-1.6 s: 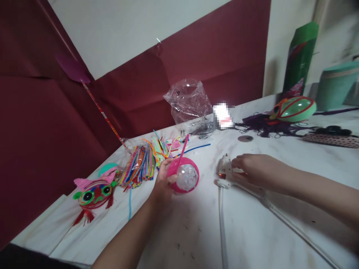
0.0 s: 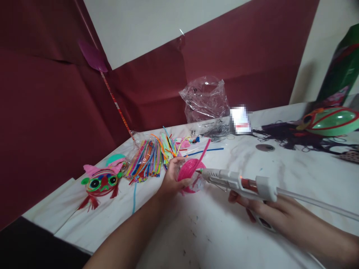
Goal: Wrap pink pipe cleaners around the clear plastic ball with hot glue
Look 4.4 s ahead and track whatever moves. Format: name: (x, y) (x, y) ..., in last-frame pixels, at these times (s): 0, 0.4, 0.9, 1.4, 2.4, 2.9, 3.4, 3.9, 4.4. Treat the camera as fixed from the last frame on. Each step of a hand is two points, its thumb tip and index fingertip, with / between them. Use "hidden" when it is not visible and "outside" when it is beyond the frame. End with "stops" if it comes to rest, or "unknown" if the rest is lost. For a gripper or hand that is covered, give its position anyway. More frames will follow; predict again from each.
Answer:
left hand: (192, 180)/(184, 160) (192, 181)/(184, 160) (193, 181)/(184, 160) (193, 181)/(183, 160) (193, 181)/(183, 160) (192, 180)/(183, 159) (192, 181)/(183, 159) (185, 173)/(177, 158) (193, 180)/(182, 159)

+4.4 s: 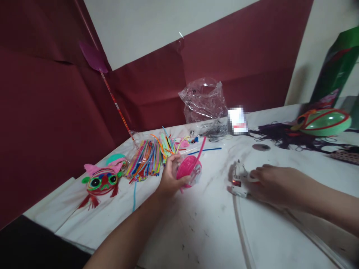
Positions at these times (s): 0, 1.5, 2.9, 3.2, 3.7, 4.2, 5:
clear plastic ball wrapped with pink pipe cleaners: (189, 171) (209, 182) (208, 185) (207, 183) (207, 184) (206, 183) (202, 184)
left hand: (192, 178)/(181, 158) (215, 196)/(202, 170) (213, 191)/(202, 171) (215, 192)/(202, 169) (214, 190)/(200, 170) (212, 189)/(203, 168) (206, 187)/(197, 168)
right hand: (247, 183)/(250, 184) (225, 185)/(229, 196) (223, 188)/(227, 197) (223, 190)/(225, 196) (222, 187)/(224, 194) (223, 187)/(229, 194) (219, 185)/(220, 190)

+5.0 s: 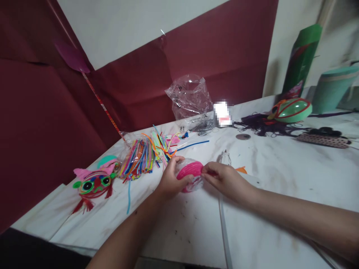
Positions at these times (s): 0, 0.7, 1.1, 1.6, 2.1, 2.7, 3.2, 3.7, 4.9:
left hand: (193, 177)/(185, 161) (190, 176)/(177, 159) (180, 167)/(174, 158) (180, 168)/(176, 158) (190, 175)/(179, 158) (193, 177)/(178, 157) (192, 177)/(179, 157) (193, 177)/(180, 157) (194, 178)/(182, 160)
right hand: (204, 174)/(205, 179) (194, 174)/(195, 174) (214, 159)/(209, 161) (204, 162)/(201, 159) (201, 172)/(201, 179) (200, 174)/(201, 181) (200, 173)/(199, 175) (201, 172)/(201, 177) (198, 174)/(200, 179)

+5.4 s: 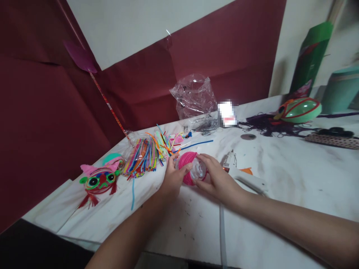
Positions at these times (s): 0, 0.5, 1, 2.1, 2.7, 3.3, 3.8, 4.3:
left hand: (191, 163)/(180, 155) (190, 161)/(184, 157) (178, 155)/(180, 155) (199, 174)/(186, 155) (201, 176)/(187, 156) (197, 172)/(187, 156) (194, 169)/(185, 156) (186, 165)/(180, 153)
right hand: (196, 178)/(194, 157) (201, 166)/(198, 156) (214, 167)/(207, 172) (208, 167)/(204, 167) (206, 169)/(205, 174) (207, 168)/(201, 165) (210, 164)/(199, 158) (220, 148)/(217, 149)

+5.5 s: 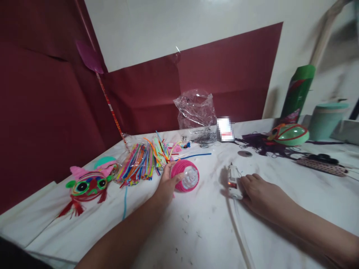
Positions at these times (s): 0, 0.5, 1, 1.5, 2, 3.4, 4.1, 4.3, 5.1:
clear plastic ball wrapped with pink pipe cleaners: (185, 176) (191, 178) stops
white hot glue gun: (234, 182) (234, 189) (231, 191) stops
left hand: (182, 173)/(176, 163) (192, 178)/(182, 165) stops
right hand: (244, 191)/(241, 191) (235, 203)/(231, 205) (232, 202)/(232, 208) (233, 201)/(227, 206) (232, 201)/(230, 207) (232, 200)/(230, 206) (232, 199)/(231, 208) (232, 199)/(230, 207) (231, 199)/(225, 204)

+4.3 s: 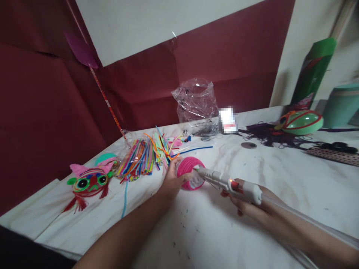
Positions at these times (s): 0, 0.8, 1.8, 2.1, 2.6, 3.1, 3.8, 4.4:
white hot glue gun: (230, 185) (229, 184) (229, 186) (229, 186) (234, 180) (234, 180) (237, 177) (231, 185)
right hand: (231, 194)/(229, 202) (230, 195)/(224, 199) (232, 195)/(227, 200) (230, 194)/(225, 200) (231, 190)/(226, 193) (230, 192)/(225, 194) (234, 189)/(228, 191) (230, 193)/(223, 199)

